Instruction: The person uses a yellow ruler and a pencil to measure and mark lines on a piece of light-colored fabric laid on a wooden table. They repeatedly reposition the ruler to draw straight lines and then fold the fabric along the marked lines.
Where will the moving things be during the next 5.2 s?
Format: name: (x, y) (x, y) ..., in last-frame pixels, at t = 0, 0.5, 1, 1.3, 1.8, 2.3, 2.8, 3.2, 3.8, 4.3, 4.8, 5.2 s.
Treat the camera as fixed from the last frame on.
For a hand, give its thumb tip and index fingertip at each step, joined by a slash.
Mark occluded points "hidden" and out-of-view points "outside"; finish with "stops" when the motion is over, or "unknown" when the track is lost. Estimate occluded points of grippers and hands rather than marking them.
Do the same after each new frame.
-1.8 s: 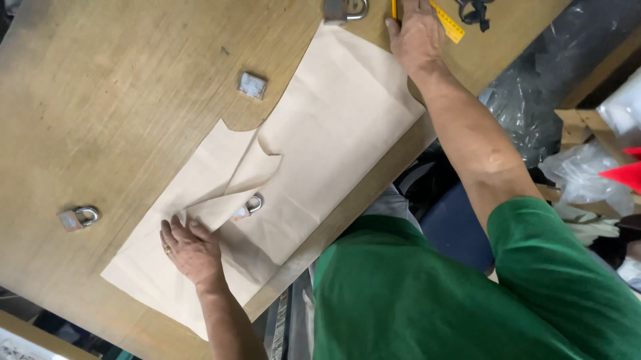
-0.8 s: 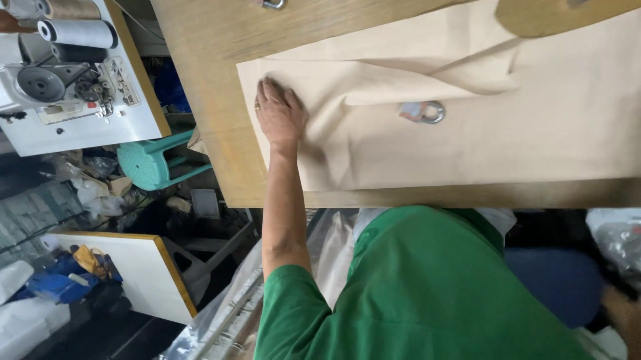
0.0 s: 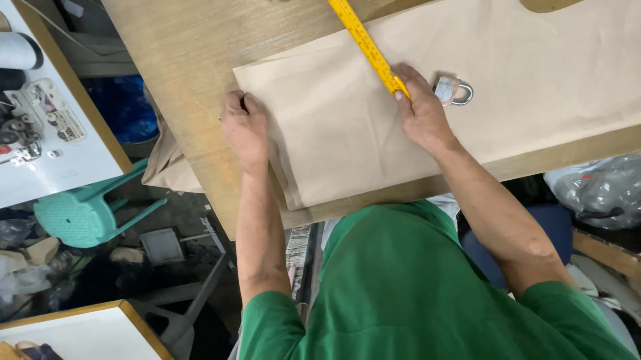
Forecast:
light beige fabric: (441, 105) (412, 89) (412, 89) (412, 89) (412, 89) (412, 89) (439, 79) (443, 85) (446, 93) (448, 100) (451, 107) (451, 97)
yellow ruler: (363, 40) (358, 35) (348, 52) (353, 67) (360, 64) (357, 58) stops
yellow pencil: (401, 86) (390, 74) (374, 109) (348, 117) (283, 103) (291, 45) (300, 32) (310, 45) (319, 40) (321, 39) (322, 39) outside
left hand: (245, 99)/(246, 99) (297, 107)/(287, 90) (371, 132)/(369, 119) (355, 147)/(359, 136) (282, 121)/(281, 111) (281, 67)/(278, 54) (292, 52)/(291, 53) (297, 49)/(315, 45) (311, 42)/(327, 46) (312, 39)/(327, 44) (315, 37)/(327, 42) (285, 1)/outside
right hand: (398, 93)/(397, 70) (388, 80)/(387, 69) (368, 116)/(362, 103) (341, 124)/(333, 113) (370, 94)/(358, 54) (364, 97)/(356, 53) stops

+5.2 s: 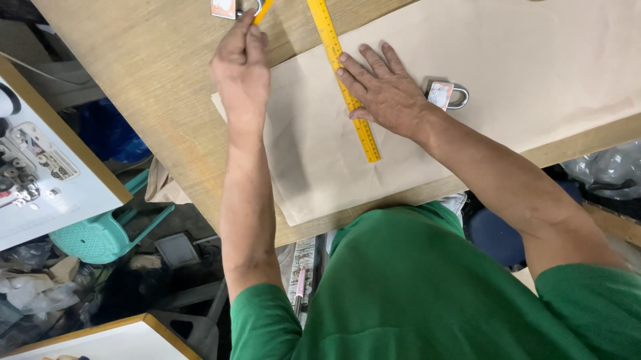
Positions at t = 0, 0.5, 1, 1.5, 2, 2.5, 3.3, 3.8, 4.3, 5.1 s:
light beige fabric: (446, 105) (446, 105) (446, 105) (446, 105) (446, 105) (445, 88) (438, 104) (438, 111) (438, 116) (416, 118)
yellow ruler: (344, 78) (341, 45) outside outside hidden hidden hidden hidden hidden hidden
yellow pencil: (262, 12) (266, 75) (452, 63) outside hidden hidden hidden hidden hidden hidden
left hand: (253, 33)/(254, 13) (264, 102)/(270, 87) (449, 100)/(466, 82) outside (343, 67)/(329, 39) (337, 95)/(326, 93) (334, 89)/(331, 95) (332, 95)/(324, 90) (337, 92)/(334, 100) (319, 106)/(309, 96)
right hand: (351, 116)/(339, 69) (359, 82)/(365, 54) (564, 62)/(594, 25) outside (585, 59)/(585, 44) (384, 98)/(378, 91) (358, 90)/(350, 86) (356, 95)/(348, 87) (360, 95)/(355, 94) (375, 113)/(369, 107)

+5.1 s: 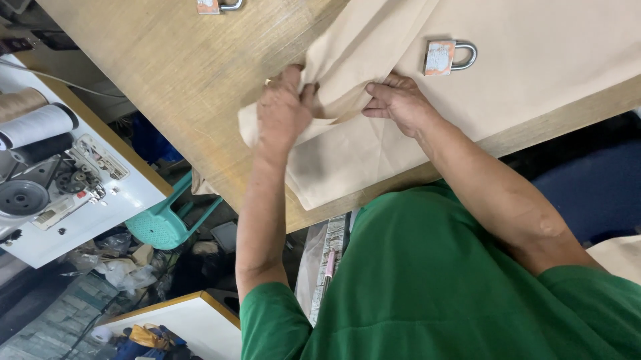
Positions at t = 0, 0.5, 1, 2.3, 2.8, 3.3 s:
light beige fabric: (431, 85) (432, 83) (440, 88) (501, 34) (569, 9) outside
left hand: (310, 87)/(299, 78) (318, 95)/(313, 82) (375, 134)/(364, 118) (302, 154)/(292, 150) (309, 161)/(291, 171) (375, 115)/(374, 102)
right hand: (368, 86)/(363, 80) (368, 74)/(365, 77) (405, 62)/(368, 74) outside outside outside

